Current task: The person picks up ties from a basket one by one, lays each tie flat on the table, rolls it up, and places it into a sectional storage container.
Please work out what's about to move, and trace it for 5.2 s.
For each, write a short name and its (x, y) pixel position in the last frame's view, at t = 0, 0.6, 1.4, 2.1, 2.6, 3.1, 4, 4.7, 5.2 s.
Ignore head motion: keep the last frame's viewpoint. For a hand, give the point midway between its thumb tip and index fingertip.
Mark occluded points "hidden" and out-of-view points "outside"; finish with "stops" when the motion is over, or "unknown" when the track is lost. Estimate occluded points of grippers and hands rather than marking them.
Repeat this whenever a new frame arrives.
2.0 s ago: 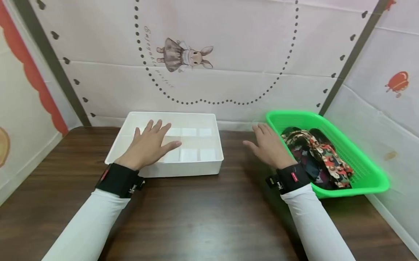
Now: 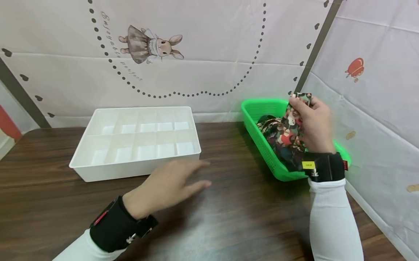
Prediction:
colorful face-patterned tie: (290, 127) (260, 121) (196, 150) (214, 192) (212, 207) (204, 210) (237, 206) (218, 211) (219, 212)
left hand: (202, 173) (214, 145) (80, 177) (58, 192) (67, 199) (56, 201) (37, 213) (51, 212) (44, 214)
right hand: (281, 102) (232, 112) (295, 107) (343, 157) (322, 187) (314, 195) (102, 197) (50, 214) (53, 212)

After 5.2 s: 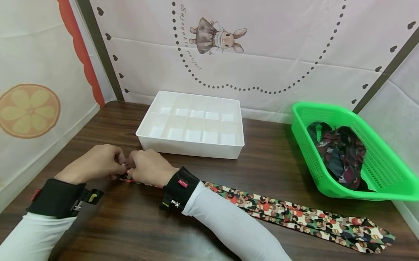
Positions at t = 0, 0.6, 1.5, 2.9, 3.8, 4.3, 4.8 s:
colorful face-patterned tie: (255, 205) (257, 206) (261, 207) (265, 208) stops
left hand: (119, 169) (124, 166) (128, 172) (133, 163) (135, 159) (133, 163) (129, 158)
right hand: (125, 168) (125, 165) (131, 168) (136, 162) (134, 161) (132, 160) (132, 157)

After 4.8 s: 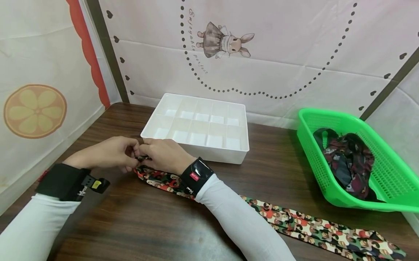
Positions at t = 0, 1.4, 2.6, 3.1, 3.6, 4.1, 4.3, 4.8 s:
left hand: (134, 160) (135, 157) (136, 169) (137, 170) (139, 168) (137, 165) (137, 167) (138, 171)
right hand: (136, 160) (137, 161) (138, 167) (142, 167) (146, 173) (145, 181) (147, 176) (139, 169)

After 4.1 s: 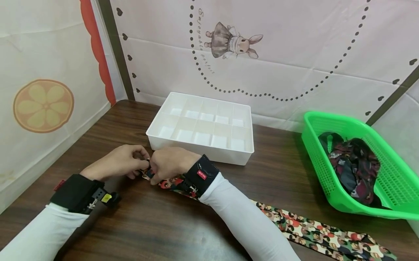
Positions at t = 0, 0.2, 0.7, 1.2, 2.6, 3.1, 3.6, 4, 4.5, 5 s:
left hand: (142, 163) (142, 164) (143, 169) (144, 167) (143, 169) (144, 169) (150, 170) (153, 172) (154, 170) (155, 167)
right hand: (150, 179) (152, 174) (144, 167) (143, 166) (147, 163) (150, 165) (151, 165) (153, 169) stops

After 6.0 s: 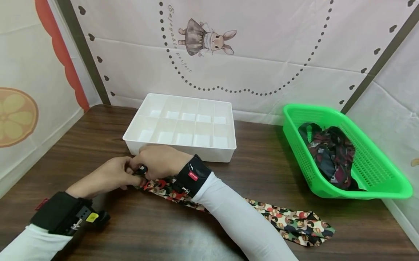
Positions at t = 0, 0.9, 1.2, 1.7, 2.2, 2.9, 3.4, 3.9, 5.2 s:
colorful face-patterned tie: (263, 210) (265, 211) (266, 212) (268, 212) (268, 212) (269, 212) (266, 211) (266, 211) (196, 203)
right hand: (135, 174) (139, 178) (134, 182) (134, 175) (140, 179) (144, 179) (134, 170) (143, 172) (146, 173)

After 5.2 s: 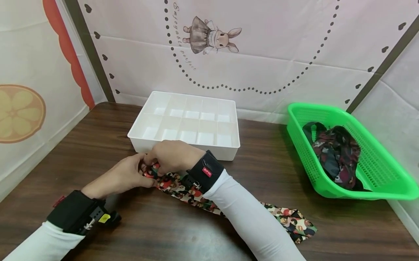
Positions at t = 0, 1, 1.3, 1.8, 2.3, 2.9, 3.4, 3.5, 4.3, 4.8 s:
colorful face-patterned tie: (200, 201) (208, 202) (211, 203) (212, 200) (211, 198) (210, 199) (211, 200) (211, 199) (206, 190) (209, 190)
left hand: (146, 175) (157, 176) (159, 176) (157, 178) (159, 176) (161, 176) (168, 180) (167, 180) (169, 175) (171, 175)
right hand: (151, 171) (160, 177) (160, 174) (162, 173) (162, 171) (164, 172) (167, 177) (166, 177) (170, 170) (173, 173)

